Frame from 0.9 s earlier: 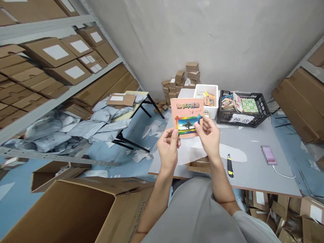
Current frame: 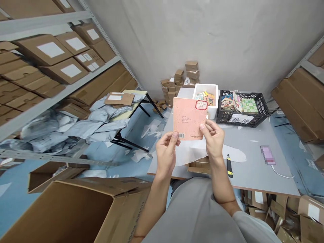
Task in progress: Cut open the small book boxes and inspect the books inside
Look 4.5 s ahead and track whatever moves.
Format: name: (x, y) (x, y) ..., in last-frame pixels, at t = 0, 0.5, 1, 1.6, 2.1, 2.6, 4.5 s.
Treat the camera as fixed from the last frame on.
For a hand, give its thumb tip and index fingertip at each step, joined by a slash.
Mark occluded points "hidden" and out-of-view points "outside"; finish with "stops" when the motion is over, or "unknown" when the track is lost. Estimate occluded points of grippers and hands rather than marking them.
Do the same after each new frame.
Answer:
small pink book: (189, 119) (192, 116) (195, 119) (196, 135) (188, 122) (191, 127) (191, 140)
translucent plastic sleeve: (188, 153) (188, 153) (188, 153) (188, 153) (188, 153) (188, 153) (206, 142)
left hand: (177, 132)/(178, 137) (190, 138)/(193, 138) (183, 131)/(183, 138) (175, 131)/(181, 130) (181, 133)/(181, 131) (178, 129)/(183, 124) (198, 140)/(201, 143)
right hand: (199, 124)/(198, 119) (186, 128)/(188, 129) (201, 123)/(201, 130) (199, 130)/(197, 130) (196, 125)/(199, 113) (200, 122)/(197, 126) (190, 153)/(186, 148)

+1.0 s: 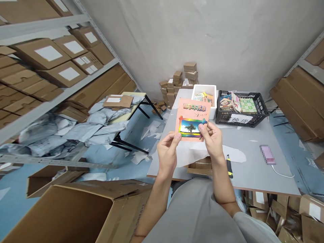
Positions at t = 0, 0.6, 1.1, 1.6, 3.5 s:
small pink book: (192, 120) (194, 137) (186, 123) (189, 128) (190, 141)
translucent plastic sleeve: (188, 155) (188, 155) (188, 155) (188, 155) (205, 143)
left hand: (180, 132)/(181, 140) (173, 132)/(179, 132) (179, 134)/(179, 132) (176, 131)/(181, 125) (197, 141)/(200, 144)
right hand: (199, 124)/(199, 131) (197, 131)/(195, 131) (194, 127)/(197, 114) (197, 123)/(195, 127) (189, 155)/(185, 149)

